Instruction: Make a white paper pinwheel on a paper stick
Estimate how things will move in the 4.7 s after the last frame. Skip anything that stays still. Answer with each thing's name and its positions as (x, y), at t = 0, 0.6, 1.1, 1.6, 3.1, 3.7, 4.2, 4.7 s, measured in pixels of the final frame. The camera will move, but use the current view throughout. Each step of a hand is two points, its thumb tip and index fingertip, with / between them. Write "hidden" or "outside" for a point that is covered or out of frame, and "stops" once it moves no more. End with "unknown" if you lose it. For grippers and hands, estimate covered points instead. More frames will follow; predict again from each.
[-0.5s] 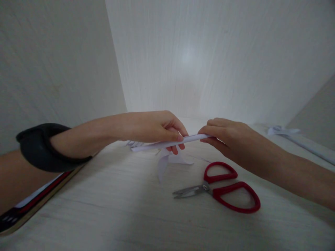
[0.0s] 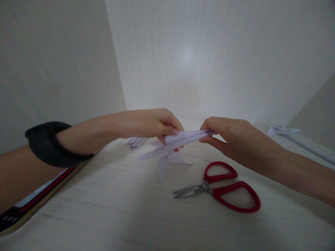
rolled white paper sheet: (181, 139) (182, 137) (186, 138) (185, 134) (194, 104) (200, 122) (198, 120) (185, 124)
left hand: (174, 139)/(173, 150) (178, 140)/(172, 149) (180, 146)/(181, 142) (179, 125)/(174, 135) (187, 123)/(193, 128) (183, 129)/(187, 131) (182, 127)/(185, 130) (175, 130)/(176, 140)
right hand: (203, 137)/(204, 139) (204, 138)/(207, 135) (201, 139)/(201, 140) (196, 139)/(203, 144) (175, 112)/(181, 112) (202, 125)/(198, 121) (199, 123)/(193, 117) (230, 94)/(204, 116)

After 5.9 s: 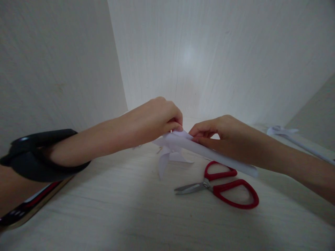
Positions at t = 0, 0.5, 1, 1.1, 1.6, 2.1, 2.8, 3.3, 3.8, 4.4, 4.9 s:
rolled white paper sheet: (195, 146) (194, 148) (193, 148) (193, 149) (190, 153) (186, 145) (185, 142) (185, 143) (184, 143) (183, 142) (183, 140)
left hand: (178, 128)/(176, 136) (182, 135)/(172, 140) (173, 129)/(169, 139) (177, 132)/(170, 139) (179, 135)/(172, 143) (185, 132)/(171, 140) (182, 128)/(177, 134) (178, 129)/(171, 135) (178, 130)/(167, 136) stops
right hand: (196, 139)/(188, 146) (197, 138)/(188, 147) (197, 140)/(189, 149) (197, 140)/(190, 150) (183, 137)/(182, 146) (186, 130)/(184, 137) (188, 128)/(191, 134) (191, 130)/(188, 134) (190, 131)/(184, 135) (194, 130)/(188, 135) (190, 128)/(189, 133)

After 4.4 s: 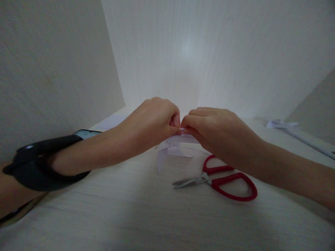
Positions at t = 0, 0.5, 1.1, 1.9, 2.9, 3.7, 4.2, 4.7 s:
rolled white paper sheet: (184, 139) (184, 137) (184, 134) (185, 133) (188, 130) (193, 150) (193, 169) (195, 164)
left hand: (179, 126)/(167, 134) (180, 125)/(169, 134) (179, 125)/(179, 132) (178, 132)/(171, 134) (176, 129)/(175, 118) (177, 146)/(187, 124) (180, 154)/(184, 144) (183, 153)/(184, 147)
right hand: (195, 127)/(189, 132) (191, 125)/(190, 130) (197, 122)/(197, 129) (198, 112)/(194, 120) (190, 118)/(193, 119) (193, 121)/(192, 131) (174, 151)/(179, 141) (188, 134)/(181, 137)

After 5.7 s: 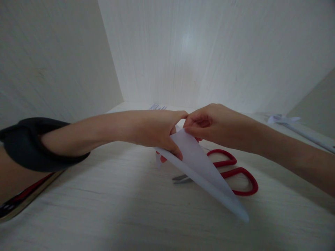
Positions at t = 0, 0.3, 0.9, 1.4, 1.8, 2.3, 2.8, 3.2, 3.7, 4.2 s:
rolled white paper sheet: (196, 162) (197, 159) (200, 159) (197, 153) (194, 154) (194, 155) (196, 153) (194, 152) (196, 145) (193, 146)
left hand: (186, 155)/(195, 138) (183, 155)/(192, 129) (184, 155)/(192, 126) (186, 141)/(185, 128) (185, 144)/(183, 130) (183, 146)/(183, 125) (185, 139)/(183, 133) (184, 125)/(178, 134) (177, 123)/(176, 132) (178, 127)/(174, 136)
right hand: (189, 129)/(191, 142) (188, 130)/(192, 140) (190, 131)/(193, 139) (189, 128)/(194, 134) (191, 130)/(192, 137) (190, 131)/(192, 137) (187, 133)/(197, 134) (186, 133)/(190, 133) (192, 128)/(197, 132) (194, 126)/(189, 134)

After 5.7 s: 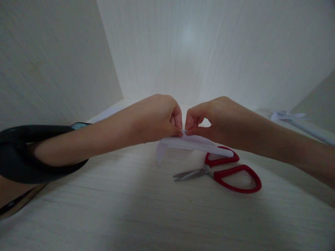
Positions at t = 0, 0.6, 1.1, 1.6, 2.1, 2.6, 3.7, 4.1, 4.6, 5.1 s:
rolled white paper sheet: (190, 143) (188, 142) (188, 144) (187, 143) (187, 141) (189, 137) (188, 128) stops
left hand: (177, 129)/(173, 136) (178, 129)/(171, 135) (184, 131)/(172, 138) (177, 128)/(169, 136) (178, 127)/(170, 134) (182, 121)/(171, 131) (183, 119)/(177, 125) (183, 120)/(180, 128) (180, 122)/(175, 127) (180, 123)/(177, 128)
right hand: (194, 127)/(190, 136) (191, 125)/(181, 134) (189, 128)/(183, 137) (190, 128)/(185, 136) (190, 127)/(187, 134) (192, 122)/(190, 129) (194, 117)/(192, 124) (196, 117)/(198, 125) (200, 116)/(198, 124) (195, 119)/(198, 126)

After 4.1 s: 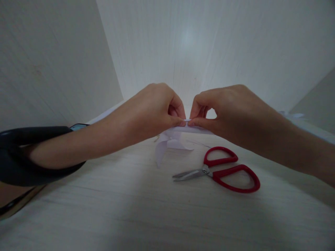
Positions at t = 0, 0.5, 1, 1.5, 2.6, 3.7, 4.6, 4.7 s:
rolled white paper sheet: (186, 128) (186, 129) (185, 130) (181, 134) (179, 131) (177, 129) (174, 126) (174, 126)
left hand: (181, 121)/(179, 128) (179, 123)/(174, 128) (179, 124)/(176, 129) (181, 131)/(174, 131) (184, 127)/(174, 130) (183, 125)/(174, 128) (177, 123)/(172, 122) (175, 123)/(171, 123)
right hand: (195, 118)/(197, 125) (198, 117)/(197, 124) (194, 120)/(197, 127) (193, 124)/(194, 129) (192, 121)/(192, 126) (189, 121)/(189, 125) (198, 127)/(206, 135) (200, 131)/(209, 137)

